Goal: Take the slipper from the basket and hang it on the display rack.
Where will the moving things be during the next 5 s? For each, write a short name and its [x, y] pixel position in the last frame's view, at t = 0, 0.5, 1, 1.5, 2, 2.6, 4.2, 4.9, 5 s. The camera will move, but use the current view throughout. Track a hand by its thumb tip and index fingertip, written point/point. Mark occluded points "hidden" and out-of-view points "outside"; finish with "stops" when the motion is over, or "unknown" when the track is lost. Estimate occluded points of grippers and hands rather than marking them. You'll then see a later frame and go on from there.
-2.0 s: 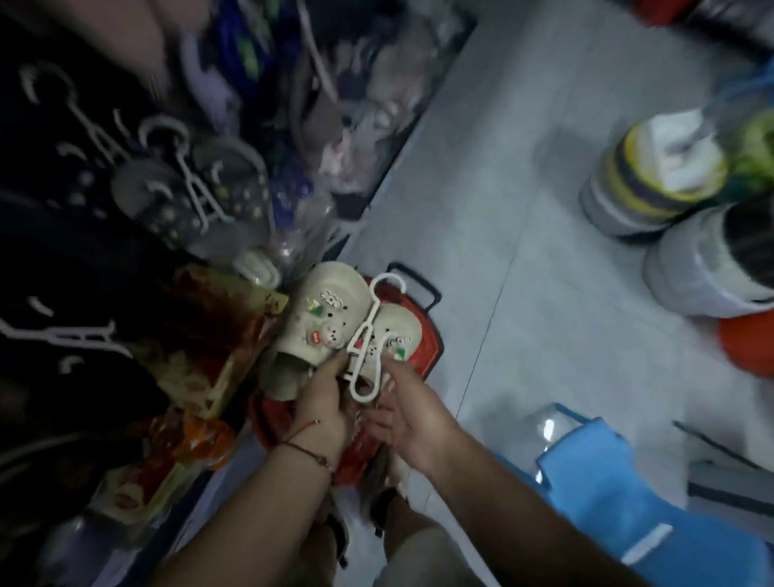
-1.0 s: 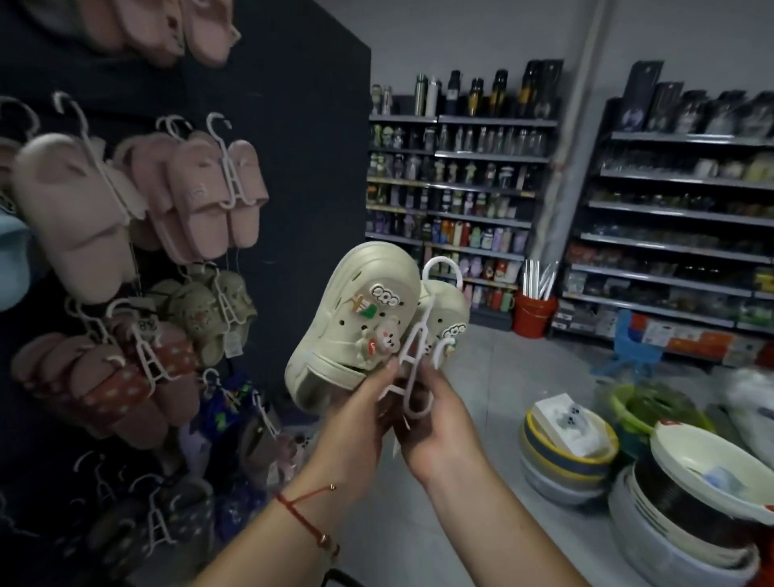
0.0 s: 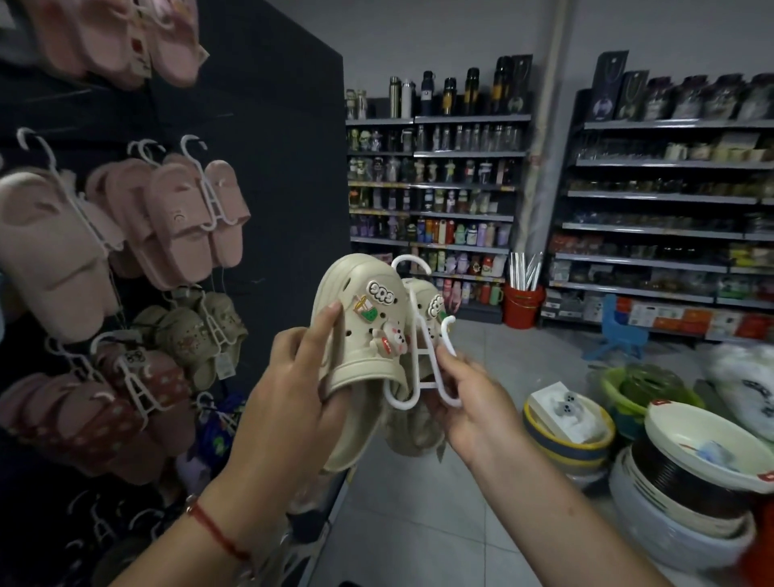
beige clog with charms: [357, 351] [313, 357] [306, 417] [316, 493] [390, 562] [313, 546] [392, 535] [342, 517] [347, 538]
beige clog with charms: [421, 357] [390, 428] [376, 421] [357, 375] [340, 362] [335, 355] [331, 316] [349, 335] [354, 343]
white plastic shoe hanger: [421, 345] [375, 383] [406, 368] [364, 352] [358, 344] [358, 344] [386, 295] [397, 339] [399, 346]
left hand: [349, 379]/[334, 296] [305, 353]/[276, 298] [293, 421]/[297, 354] [336, 460]/[343, 430] [356, 412]/[331, 389] [333, 364]/[309, 367] [341, 356]/[366, 369] [361, 360]/[357, 354] [363, 366]/[362, 359]
right hand: [430, 350]/[421, 346] [409, 402]/[393, 391] [419, 401]/[405, 385] [383, 385]/[375, 361] [372, 377]/[361, 355] [402, 363]/[384, 382] [430, 321]/[407, 337] [389, 437]/[385, 462] [367, 489]/[367, 516]

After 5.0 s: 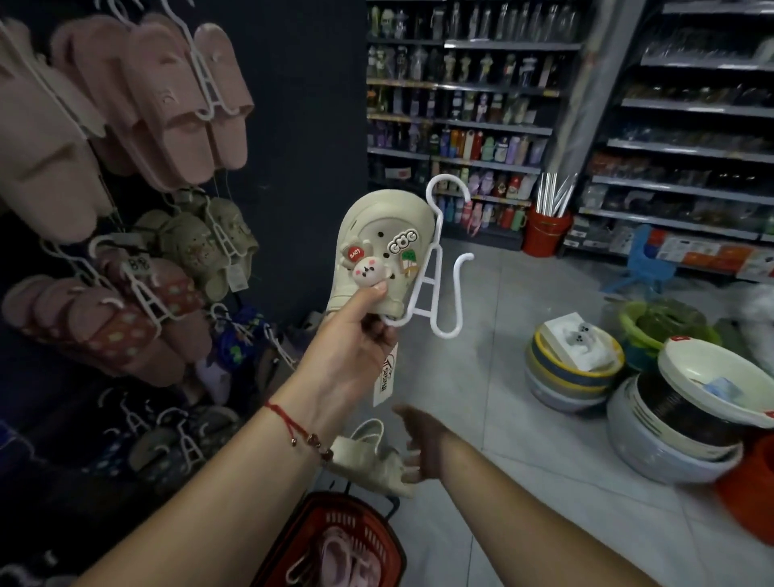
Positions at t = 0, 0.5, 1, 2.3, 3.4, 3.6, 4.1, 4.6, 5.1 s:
beige clog with charms: [369, 462] [359, 468] [417, 341] [372, 291] [342, 290] [354, 329] [299, 406] [311, 342] [314, 261]
beige clog with charms: [380, 260] [354, 277] [305, 311] [219, 297] [202, 277] [225, 353] [210, 461] [237, 362] [279, 257]
white plastic shoe hanger: [433, 266] [413, 286] [359, 316] [308, 285] [306, 247] [296, 277] [232, 325] [271, 288] [283, 228]
left hand: [390, 287]/[388, 279] [363, 312]/[366, 305] [314, 346]/[313, 330] [232, 342]/[255, 327] [259, 327]/[269, 300] [291, 423]/[299, 435] [271, 496]/[48, 462] [260, 380]/[126, 324] [302, 270]/[244, 225]
right hand: [385, 409]/[384, 432] [371, 482]/[364, 481] [438, 347]/[436, 331] [387, 325]/[384, 265] [268, 161]/[276, 189] [268, 228]/[269, 243] [222, 347]/[221, 352] [258, 291]/[249, 281] [277, 222]/[270, 223]

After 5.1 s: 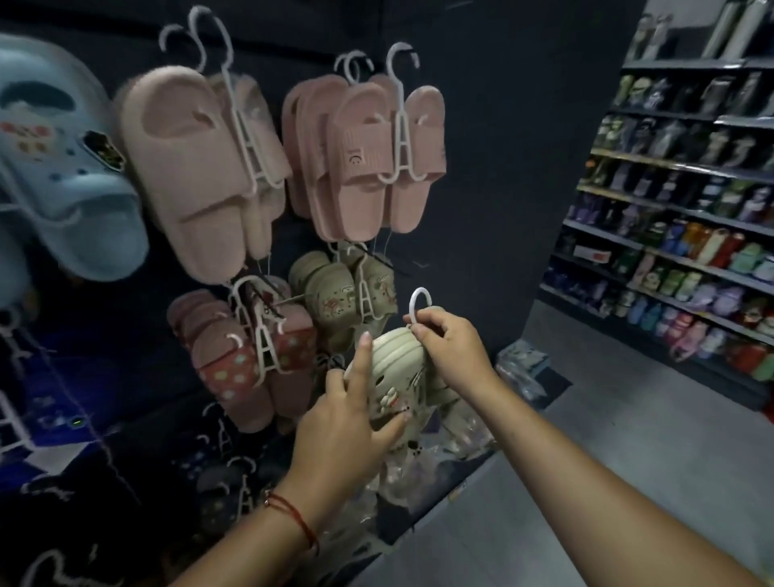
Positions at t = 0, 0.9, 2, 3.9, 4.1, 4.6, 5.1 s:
beige clog with charms: [438, 390] [423, 319] stops
beige clog with charms: [393, 375] [380, 332] [367, 331] stops
white plastic shoe hanger: [418, 327] [398, 313] [400, 319] stops
pink clog with cat charm: hidden hidden hidden outside outside outside [259, 491]
white plastic shoe hanger: hidden hidden hidden outside outside outside [343, 466]
left hand: [412, 409]/[361, 331] [402, 348]/[348, 303] [375, 449]/[352, 402] outside outside outside outside
right hand: [412, 324]/[403, 320] [397, 295]/[392, 292] [403, 428]/[392, 409] outside outside outside outside/[369, 539]

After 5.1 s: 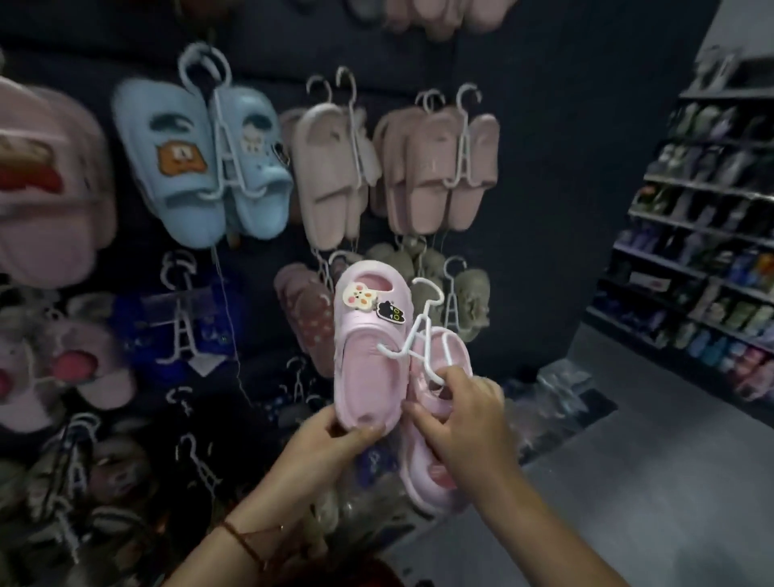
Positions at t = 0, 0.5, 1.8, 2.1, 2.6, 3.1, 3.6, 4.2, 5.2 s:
pink clog with cat charm: [371, 345] [397, 311] [328, 285] [345, 287] [360, 273] [343, 297] [350, 278] hidden outside
pink clog with bear charm: [435, 424] [467, 354] [398, 401] [398, 391] [400, 381] [276, 418] [386, 413] hidden outside
white plastic shoe hanger: [421, 336] [474, 280] [367, 263] [412, 287] [421, 282] [406, 287] [413, 290] [415, 356] [515, 537]
left hand: [385, 428]/[380, 418] [438, 350]/[403, 343] [376, 269]/[393, 276] [418, 304]/[422, 305] [421, 305]/[427, 312] [379, 275]/[399, 294] [368, 251]/[382, 281] [310, 413]/[293, 413] [452, 554]/[443, 549]
right hand: [405, 402]/[433, 382] [467, 320]/[494, 311] [446, 359]/[445, 334] [439, 348]/[443, 323] [447, 291]/[424, 303] [440, 311]/[436, 322] [442, 302]/[449, 318] [415, 361]/[403, 371] [518, 563]/[514, 571]

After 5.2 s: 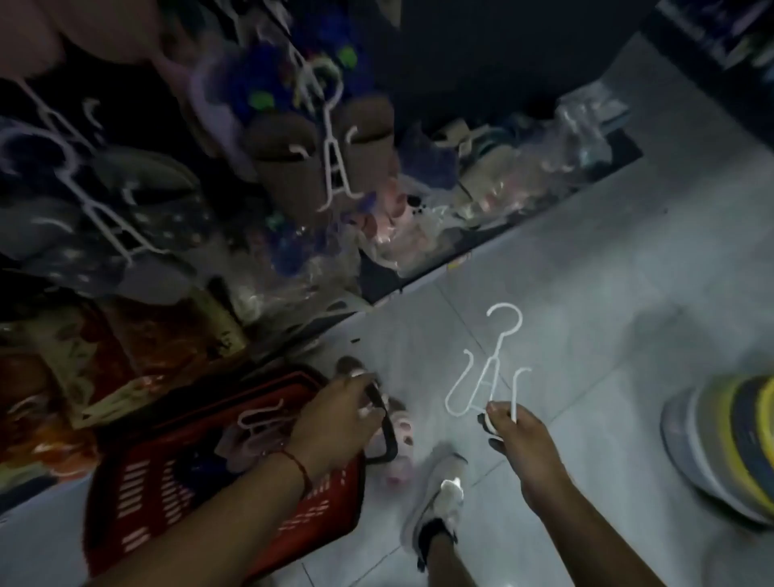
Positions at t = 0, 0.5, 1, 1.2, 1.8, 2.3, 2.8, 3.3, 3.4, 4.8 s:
pink clog with cat charm: [399, 442] [399, 442] [395, 443] [424, 421] [536, 329] outside hidden hidden hidden hidden
pink clog with bear charm: [353, 373] [353, 373] [353, 373] [353, 373] [414, 373] [703, 373] hidden outside outside outside
white plastic shoe hanger: [490, 369] [453, 382] [449, 411] [457, 414] [589, 353] hidden hidden hidden hidden hidden
left hand: [384, 405]/[375, 383] [431, 442]/[420, 439] [408, 444]/[401, 453] [432, 433]/[427, 436] [541, 360]/[544, 371] outside unknown
right hand: [488, 405]/[480, 416] [458, 402]/[456, 407] [450, 429]/[449, 439] [455, 429]/[450, 435] [593, 371]/[559, 362] unknown

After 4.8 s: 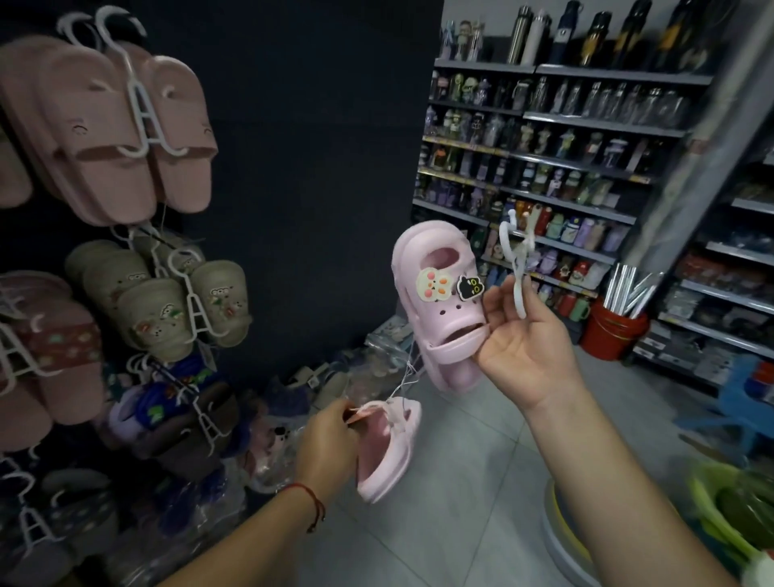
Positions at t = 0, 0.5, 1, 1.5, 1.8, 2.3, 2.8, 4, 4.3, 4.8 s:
pink clog with cat charm: [443, 303] [408, 352] [419, 336] [451, 262] [435, 263] [426, 259] [418, 262] [364, 230] [369, 227] [390, 225]
pink clog with bear charm: [385, 445] [335, 359] [353, 299] [361, 259] [344, 257] [343, 252] [333, 261] [271, 284] [266, 269] [278, 223]
white plastic shoe hanger: [520, 254] [404, 323] [403, 271] [433, 204] [420, 206] [410, 202] [388, 209] [323, 236] [318, 225] [355, 188]
left hand: [356, 420]/[363, 421] [308, 320]/[313, 305] [332, 282]/[349, 260] [398, 278]/[339, 196] [369, 282]/[296, 206] [406, 303]/[368, 197] [398, 275]/[366, 203] [324, 311]/[298, 261] [319, 301]/[291, 243] [340, 268]/[317, 222]
right hand: [515, 272]/[507, 277] [411, 347]/[402, 364] [412, 297]/[393, 297] [454, 254]/[428, 257] [439, 248]/[425, 262] [434, 247]/[416, 264] [450, 221]/[399, 225] [374, 219]/[389, 193] [382, 224]/[396, 199] [448, 200]/[435, 180]

